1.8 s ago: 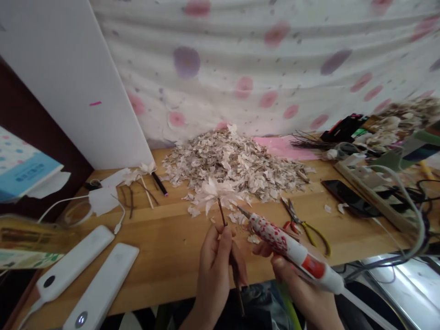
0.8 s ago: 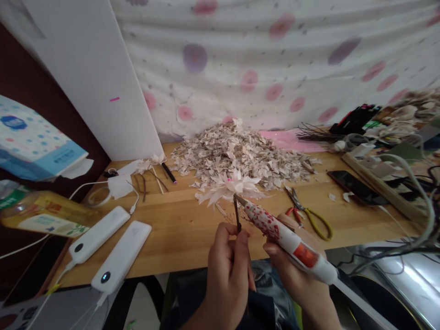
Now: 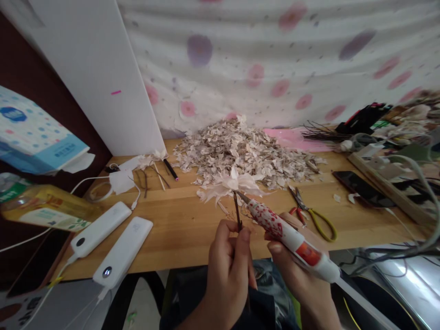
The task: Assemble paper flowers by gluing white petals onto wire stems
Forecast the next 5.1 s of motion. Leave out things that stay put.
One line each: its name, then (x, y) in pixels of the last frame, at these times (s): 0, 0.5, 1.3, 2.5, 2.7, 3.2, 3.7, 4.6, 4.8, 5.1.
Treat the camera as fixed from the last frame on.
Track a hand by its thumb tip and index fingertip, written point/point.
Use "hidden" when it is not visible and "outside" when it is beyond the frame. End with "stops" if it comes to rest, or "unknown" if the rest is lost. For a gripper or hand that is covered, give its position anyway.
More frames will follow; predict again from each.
white hot glue gun with red pattern: (291, 238) (291, 239) (290, 234) (280, 237) (284, 241) (285, 238) (286, 235) (286, 239) (282, 238) (290, 242)
left hand: (247, 225)/(247, 241) (242, 225)/(252, 240) (236, 221)/(246, 240) (237, 225)/(251, 237) (234, 224)/(249, 237) (235, 228)/(253, 243) (232, 224)/(250, 240) (215, 227)/(215, 241) (215, 226)/(216, 241) (227, 226)/(235, 245)
right hand: (264, 235)/(267, 240) (263, 235)/(272, 248) (267, 233)/(267, 235) (255, 235)/(263, 237) (257, 239)/(260, 236) (260, 232)/(265, 238) (261, 233)/(270, 238) (260, 228)/(273, 244) (257, 230)/(269, 242) (263, 236)/(269, 242)

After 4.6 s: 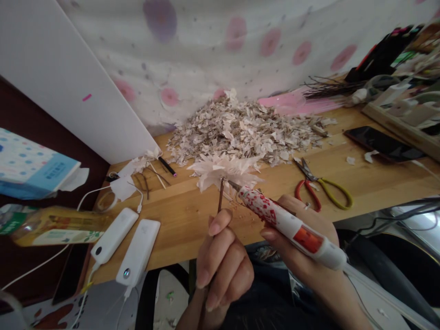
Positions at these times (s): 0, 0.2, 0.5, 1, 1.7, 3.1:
left hand: (209, 222)/(209, 239) (209, 221)/(209, 239) (221, 220)/(229, 241) (228, 214)/(244, 231) (230, 215)/(244, 232) (229, 218)/(246, 230)
right hand: (256, 218)/(275, 231) (252, 220)/(269, 230) (260, 226)/(270, 230) (266, 219)/(271, 225) (262, 218)/(271, 226) (260, 221)/(267, 224)

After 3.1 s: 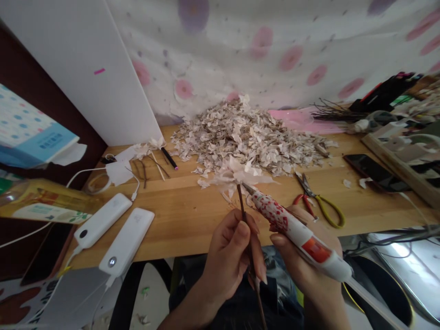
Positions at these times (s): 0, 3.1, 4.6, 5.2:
white paper flower on brown stem: (238, 182) (192, 161) (211, 178) (228, 204)
white hot glue gun with red pattern: (299, 234) (365, 193) stops
small white petal with brown stalk: hidden (263, 190) (234, 198) (244, 221)
left hand: (238, 219)/(256, 233) (199, 180)/(204, 189) (219, 194)/(216, 199) (241, 238)/(235, 239)
right hand: (268, 227)/(273, 230) (340, 197)/(356, 209) (230, 202)/(238, 198) (246, 226)/(264, 225)

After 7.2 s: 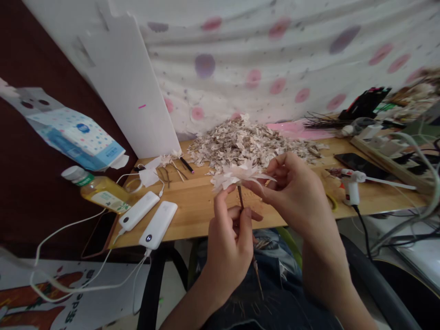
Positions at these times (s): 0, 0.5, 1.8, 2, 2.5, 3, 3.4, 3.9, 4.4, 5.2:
white paper flower on brown stem: (239, 182) (236, 179) (237, 180) (237, 181) (235, 179) (234, 179) (231, 179) (229, 179) (228, 178) (230, 175)
left hand: (247, 209)/(236, 187) (243, 206)/(230, 200) (242, 209)/(234, 184) (241, 208)/(233, 184) (238, 205)/(231, 185) (238, 206)/(234, 188) (233, 201)/(228, 186) (229, 200)/(228, 184) (224, 203)/(228, 187) (227, 203)/(229, 183)
right hand: (243, 180)/(269, 175) (245, 181)/(269, 176) (245, 179)/(270, 173) (245, 179)/(274, 173) (244, 180)/(267, 174) (244, 181)/(266, 175) (248, 183)/(266, 180) (244, 184)/(264, 187) (243, 184)/(258, 190) (243, 183)/(254, 192)

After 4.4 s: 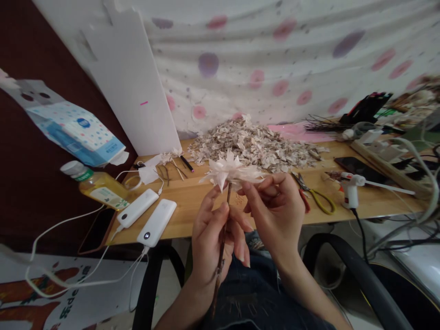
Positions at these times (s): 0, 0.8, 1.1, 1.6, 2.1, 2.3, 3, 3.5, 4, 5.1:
left hand: (225, 202)/(230, 186) (228, 202)/(231, 182) (229, 200)/(232, 180) (234, 206)/(239, 212) (234, 207)/(240, 209) (233, 205)/(239, 210) (232, 204)/(233, 213) (228, 204)/(231, 207) (228, 208)/(226, 210) (224, 205)/(225, 207)
right hand: (244, 184)/(260, 190) (244, 182)/(255, 192) (242, 182)/(252, 192) (241, 182)/(252, 191) (237, 185)/(248, 181) (238, 185)/(249, 183) (239, 185)/(246, 183) (238, 185)/(239, 186) (244, 187)/(238, 182) (242, 191)/(234, 191)

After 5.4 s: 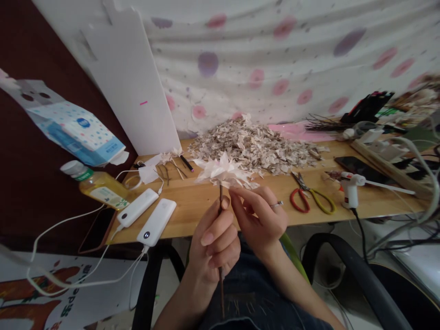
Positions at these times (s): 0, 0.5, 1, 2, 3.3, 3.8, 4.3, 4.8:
white paper flower on brown stem: (221, 178) (230, 181) (234, 183) (227, 180) (204, 180) (220, 179) (231, 173) (235, 165)
left hand: (224, 207)/(224, 209) (231, 208)/(234, 216) (233, 202)/(236, 218) (229, 200)/(235, 213) (206, 196)/(214, 213) (221, 196)/(230, 213) (232, 184)/(238, 198) (235, 174)/(237, 184)
right hand: (236, 192)/(231, 191) (238, 191)/(234, 191) (237, 192)/(233, 198) (227, 194)/(228, 195) (238, 191)/(245, 204) (263, 191)/(258, 192) (265, 182)/(264, 189) (253, 176)/(256, 188)

